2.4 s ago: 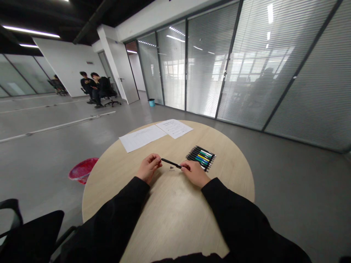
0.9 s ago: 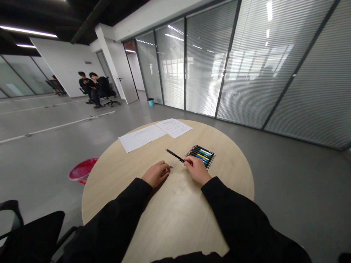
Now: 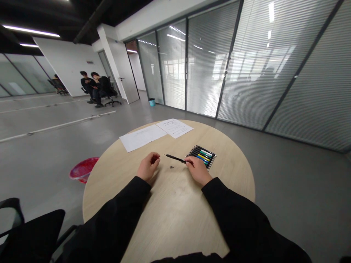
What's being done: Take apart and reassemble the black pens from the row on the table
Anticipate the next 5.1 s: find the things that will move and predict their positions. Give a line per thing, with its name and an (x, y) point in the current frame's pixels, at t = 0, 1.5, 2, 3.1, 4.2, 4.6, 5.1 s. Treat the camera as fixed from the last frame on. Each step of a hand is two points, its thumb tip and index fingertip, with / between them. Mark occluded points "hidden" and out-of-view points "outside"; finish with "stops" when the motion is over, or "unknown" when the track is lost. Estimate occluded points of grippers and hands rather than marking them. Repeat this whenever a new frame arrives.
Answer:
small metal pen tip: (172, 167) (172, 167) (172, 167) (172, 167) hidden hidden (160, 157)
left hand: (160, 160)/(160, 159) (163, 161)/(164, 161) (163, 162)/(162, 160) (165, 162)/(164, 163) (173, 169)/(173, 172) (164, 164)/(164, 165) (161, 157)/(159, 159)

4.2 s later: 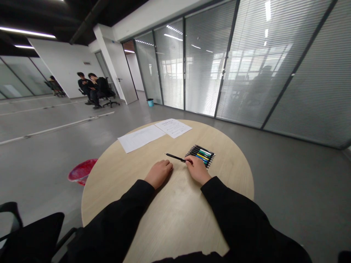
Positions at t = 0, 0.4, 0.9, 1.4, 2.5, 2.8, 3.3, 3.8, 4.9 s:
left hand: (172, 169)/(172, 172) (163, 164)/(163, 165) (159, 158)/(157, 159) (162, 159)/(159, 160) (163, 159)/(161, 163) (163, 160)/(161, 163) (164, 161)/(163, 162) (164, 161)/(162, 162) (164, 160)/(162, 167)

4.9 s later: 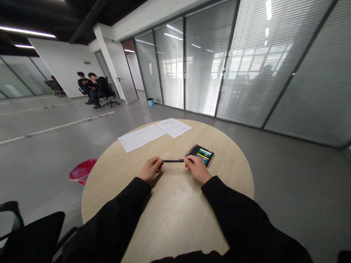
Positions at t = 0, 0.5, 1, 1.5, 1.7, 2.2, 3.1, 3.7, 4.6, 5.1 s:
black pen: (174, 161) (174, 161) (174, 161) (174, 161) (175, 161) (175, 161) (172, 162) (169, 164) stops
left hand: (164, 160)/(162, 167) (162, 157)/(162, 167) (164, 160)/(163, 164) (165, 160)/(162, 167) (165, 161)/(163, 163) (164, 159)/(161, 168) (162, 158)/(160, 162) (164, 156)/(166, 156) (166, 158)/(170, 159) (167, 158)/(170, 159)
right hand: (185, 160)/(185, 164) (185, 160)/(185, 164) (185, 160)/(185, 164) (185, 160)/(185, 165) (185, 160)/(185, 164) (185, 160)/(184, 164) (182, 164)/(182, 169) (176, 173)/(172, 168) (170, 183)/(167, 183) (170, 183)/(168, 184)

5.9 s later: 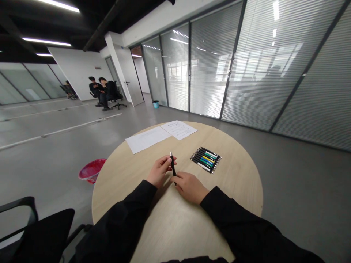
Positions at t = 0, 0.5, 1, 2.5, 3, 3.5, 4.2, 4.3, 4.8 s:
black pen: (173, 167) (173, 167) (174, 168) (188, 170) (200, 168) stops
left hand: (173, 159)/(175, 160) (173, 160)/(176, 161) (173, 160)/(176, 162) (175, 169)/(175, 165) (175, 172)/(176, 167) (175, 172)/(176, 165) (175, 172)/(176, 166) (175, 172)/(176, 166) (175, 173)/(177, 171)
right hand: (177, 184)/(173, 184) (177, 184)/(173, 185) (177, 185)/(173, 185) (199, 176)/(201, 178) (211, 175)/(211, 177) (212, 175)/(212, 177) (213, 173)/(213, 176) (213, 173)/(213, 176) (210, 175)/(211, 179)

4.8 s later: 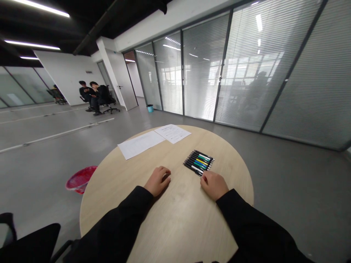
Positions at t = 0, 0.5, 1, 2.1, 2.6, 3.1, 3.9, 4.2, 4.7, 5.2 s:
left hand: (169, 178)/(171, 175) (170, 185)/(173, 180) (176, 197)/(174, 175) unknown
right hand: (203, 178)/(205, 182) (189, 191)/(188, 189) (178, 208)/(177, 176) stops

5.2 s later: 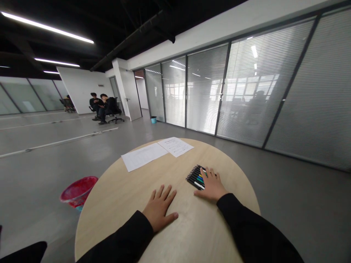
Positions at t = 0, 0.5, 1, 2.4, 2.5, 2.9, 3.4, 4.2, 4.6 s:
bunch of assorted pens: (200, 178) (200, 180) (199, 178) (174, 192) (174, 192) (162, 185) (144, 177) (138, 187) (140, 183)
right hand: (194, 194)/(201, 169) (196, 187)/(200, 167) (201, 185)/(201, 171) (172, 200)/(170, 186) (171, 205)/(169, 188) (182, 196)/(184, 181) (186, 196)/(185, 188) (185, 199)/(185, 191) (186, 200)/(185, 191)

